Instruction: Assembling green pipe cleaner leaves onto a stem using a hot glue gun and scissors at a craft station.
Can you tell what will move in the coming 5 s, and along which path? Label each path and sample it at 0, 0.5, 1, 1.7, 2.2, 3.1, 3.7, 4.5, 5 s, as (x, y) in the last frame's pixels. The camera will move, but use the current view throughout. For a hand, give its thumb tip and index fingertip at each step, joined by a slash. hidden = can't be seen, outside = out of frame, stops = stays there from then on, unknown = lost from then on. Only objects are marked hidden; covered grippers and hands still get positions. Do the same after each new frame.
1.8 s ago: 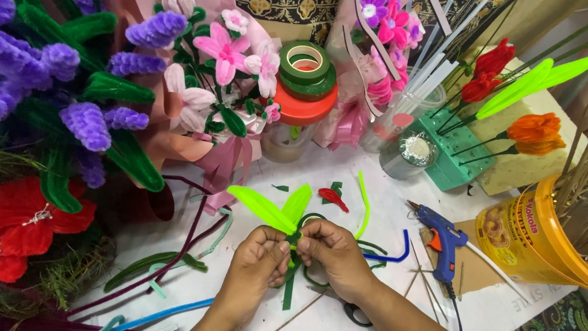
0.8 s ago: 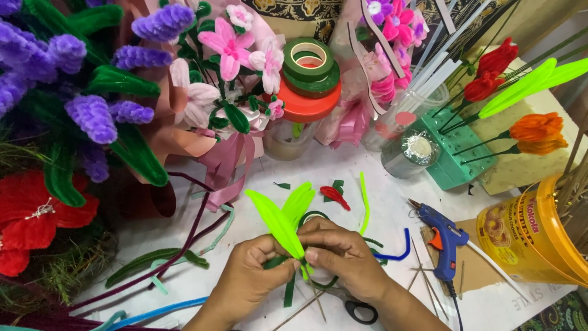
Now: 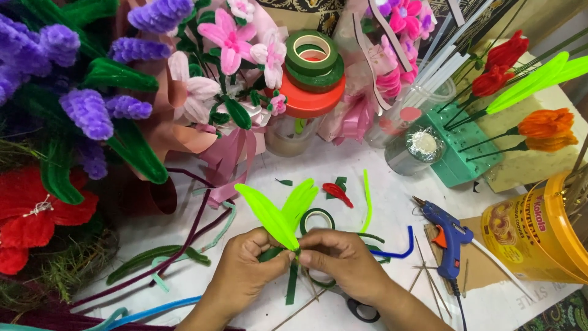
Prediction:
neon green pipe cleaner leaf on a stem: (273, 219) (292, 206) (295, 204) (285, 197) (284, 205) (246, 208) (263, 186) (266, 209) (250, 208)
left hand: (294, 253)/(296, 246) (301, 252)/(304, 251) (301, 250)/(300, 253) (285, 237)/(284, 239) (287, 238)/(288, 235) (285, 237)/(279, 246) (282, 234)/(283, 239) (283, 236)/(287, 238) (284, 237)/(280, 237)
right hand: (301, 256)/(295, 253) (307, 245)/(312, 244) (302, 249)/(307, 247) (301, 259)/(296, 272) (298, 255)/(302, 257) (301, 249)/(292, 261) (295, 252)/(296, 254) (297, 247)/(301, 245) (298, 244)/(302, 242)

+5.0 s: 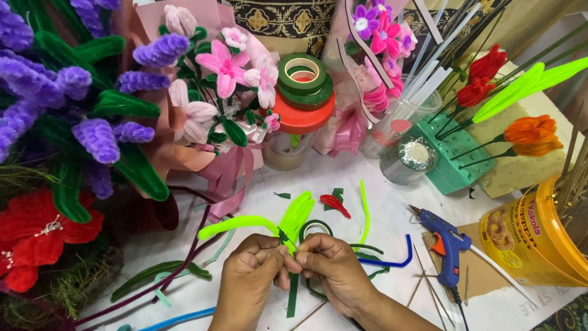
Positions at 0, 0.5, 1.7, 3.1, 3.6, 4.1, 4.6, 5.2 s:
neon green pipe cleaner leaf on a stem: (250, 222) (246, 218) (250, 223) (248, 208) (239, 211) (244, 219) (234, 212) (287, 177)
roll of dark green floral tape: (315, 235) (315, 235) (315, 235) (315, 235) (315, 235) (315, 235) (315, 235) (304, 243)
left hand: (284, 250)/(280, 250) (289, 252)/(285, 255) (286, 250)/(286, 256) (286, 249)/(284, 254) (287, 252)/(286, 253) (294, 255)/(291, 260) (291, 254)/(286, 260) (304, 270)/(302, 267)
right hand: (297, 256)/(302, 253) (296, 257)/(304, 256) (299, 258)/(301, 262) (303, 258)/(300, 268) (301, 254)/(303, 259) (299, 262)/(303, 258) (303, 258)/(297, 267) (323, 269)/(320, 274)

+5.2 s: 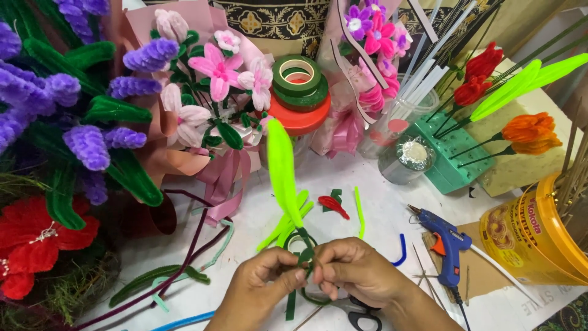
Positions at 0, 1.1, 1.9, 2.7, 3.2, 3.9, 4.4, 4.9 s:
neon green pipe cleaner leaf on a stem: (284, 179) (298, 155) (311, 143) (305, 157) (294, 149) (286, 154) (322, 164) (330, 144)
roll of dark green floral tape: (300, 246) hidden (224, 285) (228, 289) (228, 289) (228, 289) (246, 301) (248, 303)
left hand: (302, 272)/(300, 269) (268, 266)/(264, 264) (280, 254)/(278, 256) (293, 265)/(291, 276) (301, 273)/(298, 282) (311, 282)/(308, 289) (324, 298)/(319, 304) (312, 283)/(309, 290)
right hand: (320, 271)/(318, 277) (329, 246)/(324, 252) (325, 238)/(325, 240) (321, 230)/(319, 228) (317, 230)/(317, 233) (316, 237)/(314, 240) (320, 248)/(325, 248) (328, 232)/(329, 239)

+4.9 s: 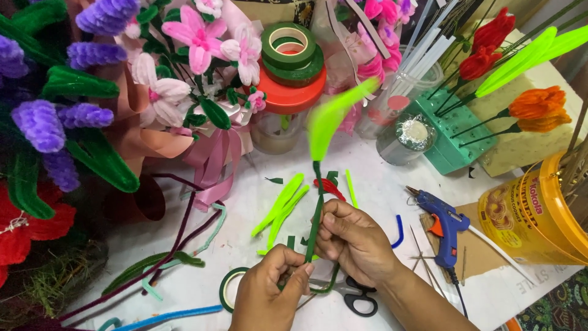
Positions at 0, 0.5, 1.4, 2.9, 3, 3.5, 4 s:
neon green pipe cleaner leaf on a stem: (326, 124) (287, 141) (237, 252) (168, 234) (167, 236) (174, 251) (224, 169)
left hand: (308, 268)/(305, 275) (312, 273)/(306, 281) (291, 253)/(285, 252) (262, 241)/(269, 246) (263, 241)/(269, 244) (269, 245)/(276, 248) (289, 252)/(286, 256)
right hand: (324, 217)/(325, 224) (318, 226)/(328, 221) (296, 255)/(309, 253) (284, 287)/(293, 280) (287, 286)/(280, 263) (296, 259)/(290, 258) (301, 245)/(301, 247)

